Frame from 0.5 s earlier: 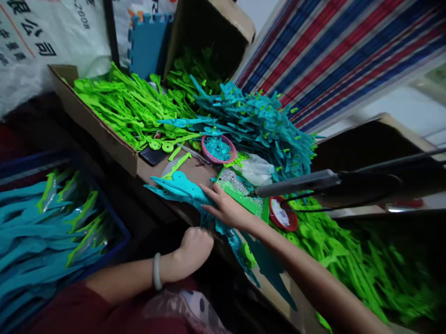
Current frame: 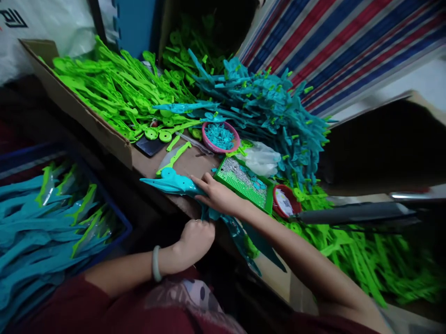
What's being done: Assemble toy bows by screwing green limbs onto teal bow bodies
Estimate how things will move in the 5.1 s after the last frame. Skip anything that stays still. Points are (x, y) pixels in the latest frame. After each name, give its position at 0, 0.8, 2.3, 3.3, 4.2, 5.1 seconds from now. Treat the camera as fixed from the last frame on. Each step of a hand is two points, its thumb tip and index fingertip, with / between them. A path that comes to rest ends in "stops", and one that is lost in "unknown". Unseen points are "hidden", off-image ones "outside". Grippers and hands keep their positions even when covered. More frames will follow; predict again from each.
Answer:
teal bow body shell: (213, 204) (212, 205) (220, 205) (226, 222) (224, 228) (227, 223)
grey electric screwdriver: (345, 215) (345, 215) (345, 215) (310, 157) (304, 187) (280, 157)
left hand: (205, 229)/(206, 232) (200, 217)/(205, 207) (212, 219)/(225, 208) (228, 232)/(237, 225) (221, 237)/(230, 231) (227, 232)/(235, 227)
right hand: (195, 198)/(189, 179) (205, 196)/(207, 193) (267, 215)/(261, 217) (276, 158)/(284, 152) (276, 181)/(276, 170) (253, 158)/(252, 154)

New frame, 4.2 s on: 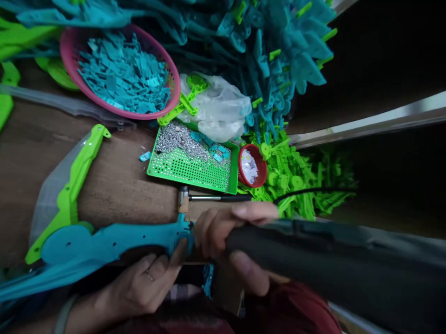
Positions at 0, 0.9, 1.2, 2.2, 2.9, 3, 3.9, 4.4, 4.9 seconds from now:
teal bow body shell: (178, 239) (179, 237) (180, 235) (180, 238) (185, 245) stops
grey electric screwdriver: (321, 260) (248, 132) (246, 131) outside outside (439, 223) (419, 169) (342, 152) (298, 149)
small teal plastic piece: hidden hidden hidden hidden hidden (230, 149) (221, 170) (212, 145) (204, 240)
left hand: (169, 272)/(182, 255) (173, 276)/(186, 253) (172, 275)/(186, 254) (165, 281)/(177, 264) (222, 158)/(221, 159) (222, 156)/(220, 157) (228, 163)/(219, 164) (223, 148)/(208, 148) (213, 238)/(201, 239)
right hand: (243, 231)/(242, 188) (191, 138)/(192, 121) (177, 140)/(182, 127) outside/(188, 307) (334, 202)/(339, 185) (330, 202)/(335, 187) (332, 154)/(338, 145) (270, 150)/(263, 140) (242, 151)/(235, 139)

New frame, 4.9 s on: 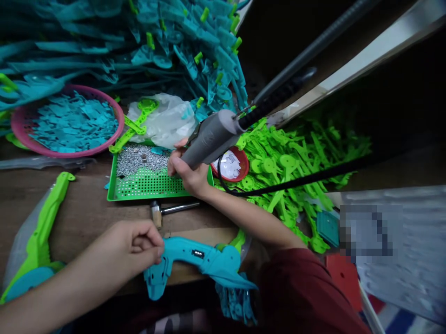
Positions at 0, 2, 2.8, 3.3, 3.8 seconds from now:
grey electric screwdriver: (208, 141) (185, 120) (282, 278) (258, 317) (291, 252)
left hand: (168, 250)/(161, 254) (199, 271)/(202, 255) (178, 270)/(186, 260) (176, 276)/(188, 260) (187, 311)/(198, 303)
right hand: (171, 157)/(174, 147) (166, 157)/(172, 142) (211, 275)/(211, 239) (188, 288)/(192, 259) (229, 269)/(207, 220)

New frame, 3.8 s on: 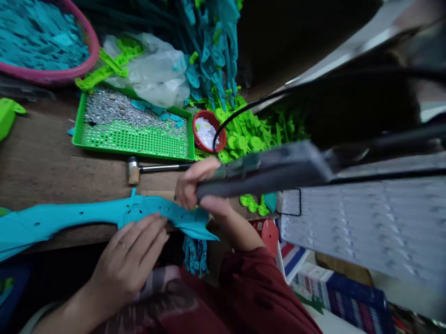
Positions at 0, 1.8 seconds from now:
teal bow body shell: (134, 212) (152, 229)
left hand: (162, 246)/(173, 239) (168, 262)/(164, 256)
right hand: (212, 189)/(192, 161) (199, 253)/(190, 246)

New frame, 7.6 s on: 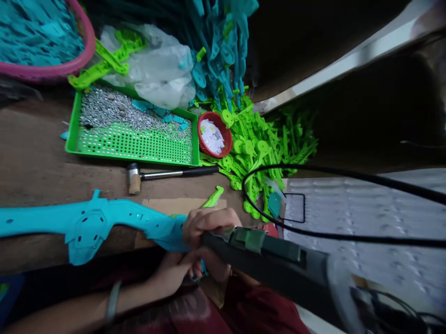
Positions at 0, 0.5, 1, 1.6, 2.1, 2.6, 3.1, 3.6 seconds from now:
teal bow body shell: (91, 223) (109, 227) (101, 224) (91, 219) (97, 219) (103, 219) (52, 268) (18, 303)
grey electric screwdriver: hidden (160, 52) (148, 56) hidden outside hidden hidden hidden
left hand: (201, 249)/(200, 271) (200, 246)/(200, 258) unknown

